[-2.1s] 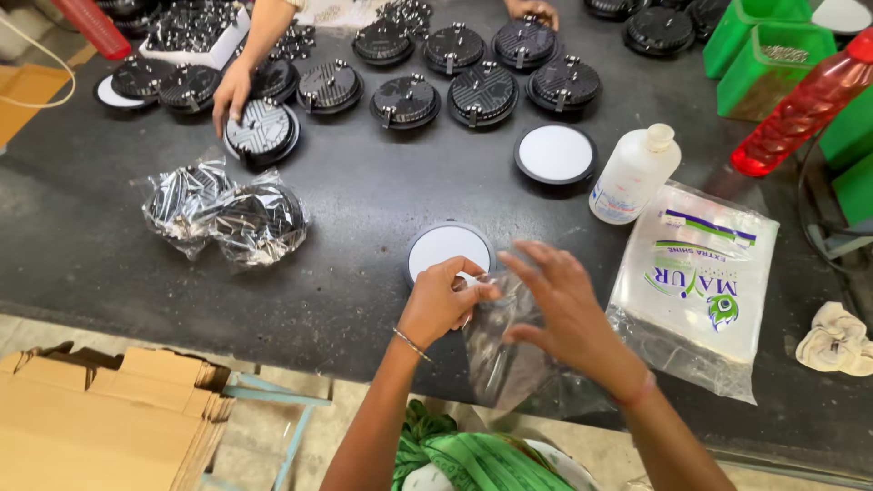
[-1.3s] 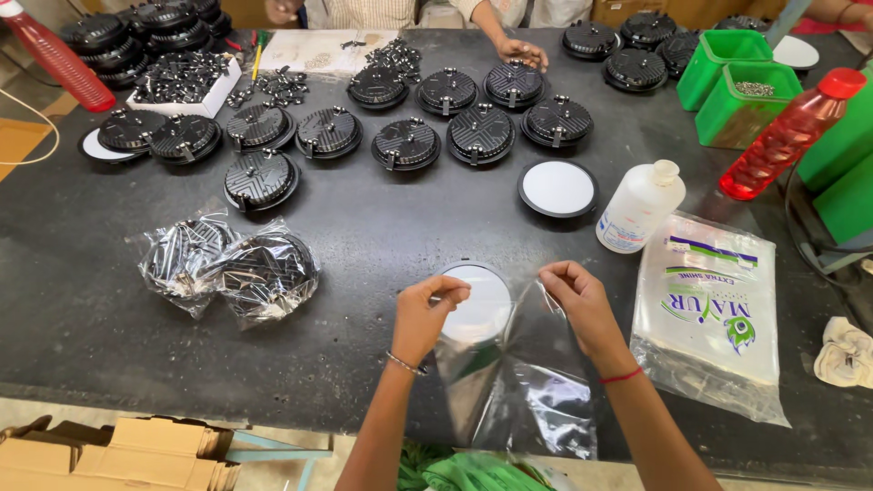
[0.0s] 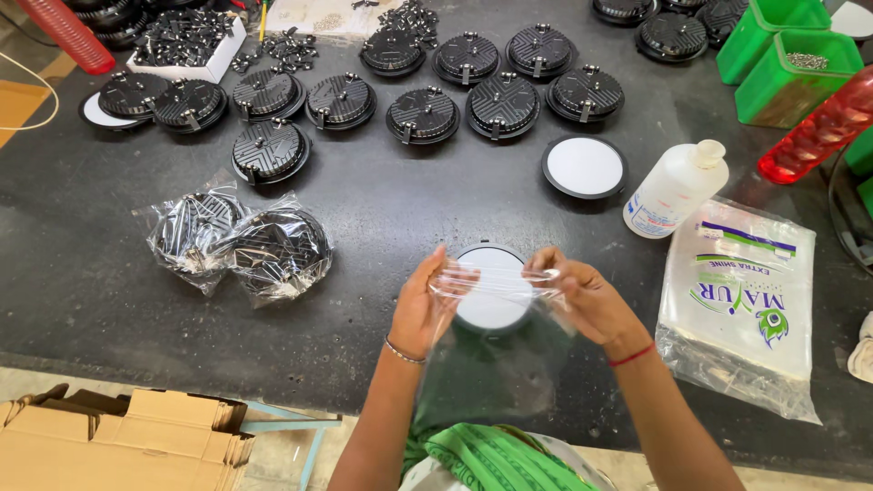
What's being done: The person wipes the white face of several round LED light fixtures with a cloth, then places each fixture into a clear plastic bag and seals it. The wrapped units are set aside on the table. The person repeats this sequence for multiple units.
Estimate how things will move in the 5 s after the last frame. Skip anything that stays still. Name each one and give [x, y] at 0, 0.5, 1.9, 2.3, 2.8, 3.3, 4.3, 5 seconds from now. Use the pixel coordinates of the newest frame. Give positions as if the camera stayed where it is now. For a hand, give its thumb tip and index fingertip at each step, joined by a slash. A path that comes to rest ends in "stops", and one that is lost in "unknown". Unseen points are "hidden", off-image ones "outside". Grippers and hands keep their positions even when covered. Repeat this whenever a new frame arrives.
round LED light fixture with white face and black back: [490, 288] [490, 288] [550, 272] [488, 311] [477, 330] [471, 289] [438, 304] [476, 277]
clear plastic bag: [494, 341] [463, 349] [407, 254] [426, 257] [416, 265] [446, 282] [443, 299] [480, 278]
left hand: [437, 255]/[447, 270] [423, 255]/[418, 294] [433, 282]/[447, 243] [470, 310]/[497, 276] [444, 320]/[469, 291] [488, 345]/[489, 328] [511, 339]/[521, 301] [444, 292]/[450, 282]
right hand: [565, 283]/[552, 288] [498, 309]/[486, 327] [612, 274]/[598, 269] [534, 313]/[533, 275] [524, 332]/[501, 283] [519, 310]/[528, 275] [496, 321]/[492, 305] [585, 268]/[576, 265]

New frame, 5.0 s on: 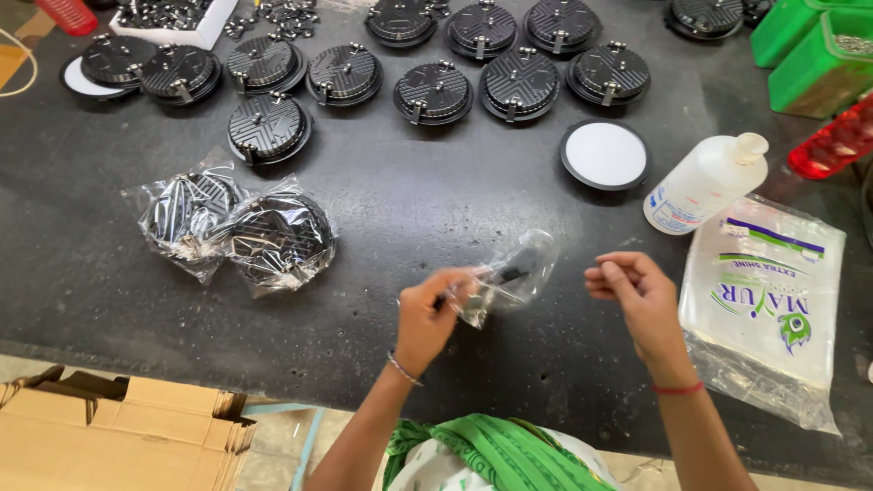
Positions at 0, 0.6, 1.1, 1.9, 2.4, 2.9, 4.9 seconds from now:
round LED light fixture with white face and black back: [499, 280] [519, 378] [532, 387] [518, 386] [535, 383] [456, 339] [342, 311]
clear plastic bag: [502, 278] [528, 360] [532, 373] [519, 375] [535, 376] [451, 332] [342, 313]
left hand: [464, 291]/[471, 281] [494, 305]/[494, 305] [507, 323]/[502, 315] [516, 339]/[514, 311] [506, 368]/[524, 346] [426, 310]/[407, 290] unknown
right hand: [610, 267]/[599, 262] [539, 340]/[517, 325] [527, 341]/[523, 344] [525, 331]/[518, 337] [538, 342]/[528, 340] [496, 334]/[491, 301] [713, 429]/[713, 409]

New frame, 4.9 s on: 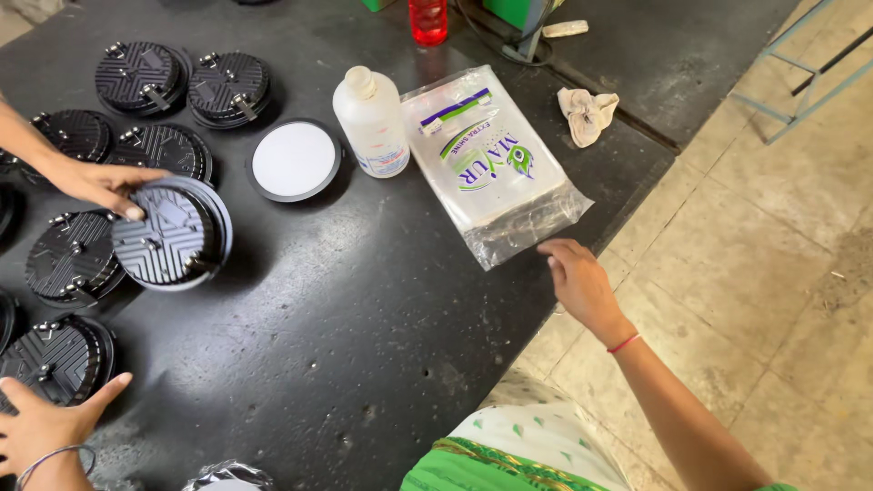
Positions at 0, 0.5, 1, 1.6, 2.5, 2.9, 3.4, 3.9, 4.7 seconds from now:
clear plastic bag: hidden hidden hidden hidden [436, 315] [431, 352] [420, 328] [248, 375] [346, 382]
clear plastic bag: hidden hidden hidden hidden [467, 336] [464, 379] [445, 354] [418, 254] [337, 294]
Mayur packet of plastic bags: [491, 164] [478, 159] [474, 151] [475, 146] [484, 150] stops
right hand: [551, 257]/[539, 245] [510, 196]/[509, 190] [504, 200]/[505, 195] [520, 217]/[522, 220] [416, 275]/[411, 277] [407, 317]/[384, 283] [401, 259]/[388, 263] [437, 177]/[431, 173] [334, 330]/[311, 323]

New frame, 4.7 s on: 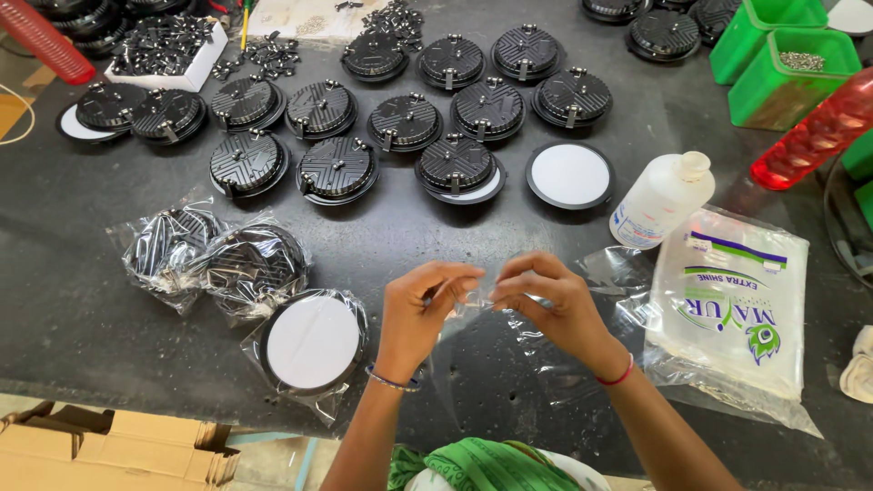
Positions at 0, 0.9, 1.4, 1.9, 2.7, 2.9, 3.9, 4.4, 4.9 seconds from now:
round LED light fixture with white face and black back: [570, 175] [570, 175] [569, 177] [561, 204] [521, 352] [503, 348] [494, 315] [481, 327] [491, 304]
clear plastic bag: [480, 348] [452, 331] [418, 301] [422, 299] [460, 300] [467, 320] [458, 310] [455, 313] [498, 306]
left hand: [463, 283]/[474, 270] [417, 229]/[391, 238] [439, 243]/[454, 240] [441, 250]/[448, 247] [547, 321]/[576, 313] [562, 360]/[572, 350] [531, 397]/[531, 379] [554, 293]/[537, 300] [516, 345]/[522, 316]
right hand: [502, 310]/[498, 291] [496, 262]/[490, 271] [583, 193]/[577, 201] [580, 235]/[585, 243] [565, 380]/[577, 326] [555, 385]/[560, 329] [530, 343]/[540, 309] [531, 356]/[529, 334] [533, 353]/[527, 330]

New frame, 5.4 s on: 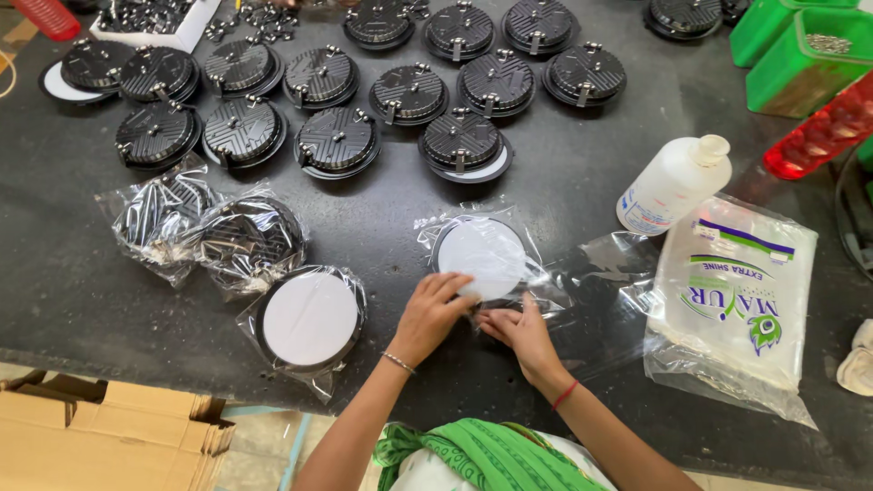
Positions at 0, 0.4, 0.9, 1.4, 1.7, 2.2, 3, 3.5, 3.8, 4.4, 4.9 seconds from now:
round LED light fixture with white face and black back: [480, 259] [495, 302] [519, 380] [500, 354] [498, 380] [519, 380] [527, 397] [525, 395] [525, 395] [531, 399] [533, 399]
clear plastic bag: [488, 266] [504, 309] [535, 380] [514, 343] [499, 361] [526, 368] [535, 387] [538, 384] [534, 382] [535, 390] [536, 392]
left hand: [462, 312]/[474, 293] [506, 352]/[514, 336] [578, 353]/[581, 317] [496, 302]/[486, 304] [502, 344]/[494, 320] [505, 325]/[504, 324] [495, 339]/[524, 313] [512, 347]/[523, 343] [521, 359]/[520, 357] [512, 345]/[514, 329] [573, 359]/[562, 339]
right hand: [497, 311]/[507, 290] [582, 369]/[579, 361] [608, 437]/[604, 419] [558, 398]/[553, 348] [544, 322]/[525, 311] [554, 342]/[537, 328] [542, 356]/[522, 344] [547, 352]/[523, 341] [529, 359]/[514, 347] [522, 349]/[516, 344] [532, 356]/[521, 343]

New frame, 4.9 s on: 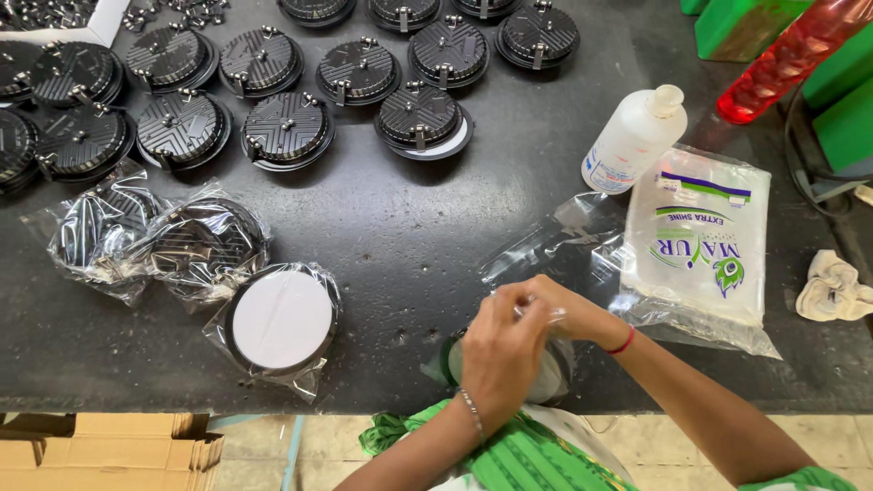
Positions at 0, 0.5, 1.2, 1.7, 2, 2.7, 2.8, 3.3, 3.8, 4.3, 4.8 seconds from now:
round LED light fixture with white face and black back: [518, 366] [517, 366] [506, 367] [511, 366] [526, 352] [297, 303] [296, 300] [304, 311] [209, 358] [191, 321] [176, 312]
clear plastic bag: [521, 359] [518, 357] [505, 360] [510, 360] [528, 348] [296, 307] [295, 303] [306, 317] [205, 363] [190, 325] [176, 315]
black LED fixtures wrapped in plastic: [207, 245] [207, 245] [207, 245] [207, 245] [207, 245] [207, 245] [207, 245] [207, 245] [232, 241] [253, 228] [221, 207]
left hand: [553, 322]/[540, 303] [502, 318]/[509, 307] [493, 322]/[489, 313] [490, 322]/[493, 310] [506, 309]/[517, 298] [229, 344]/[235, 333] [241, 335]/[245, 326] [294, 323]/[259, 320] [184, 385]/[153, 393] [181, 345]/[162, 368] [161, 338]/[146, 342]
right hand: [514, 324]/[502, 313] [514, 309]/[495, 302] [514, 317]/[492, 311] [508, 318]/[498, 317] [543, 314]/[526, 298] [312, 348]/[267, 353] [306, 358]/[264, 357] [269, 228]/[285, 189] [257, 225]/[281, 211] [290, 221]/[314, 219] [262, 208]/[276, 209]

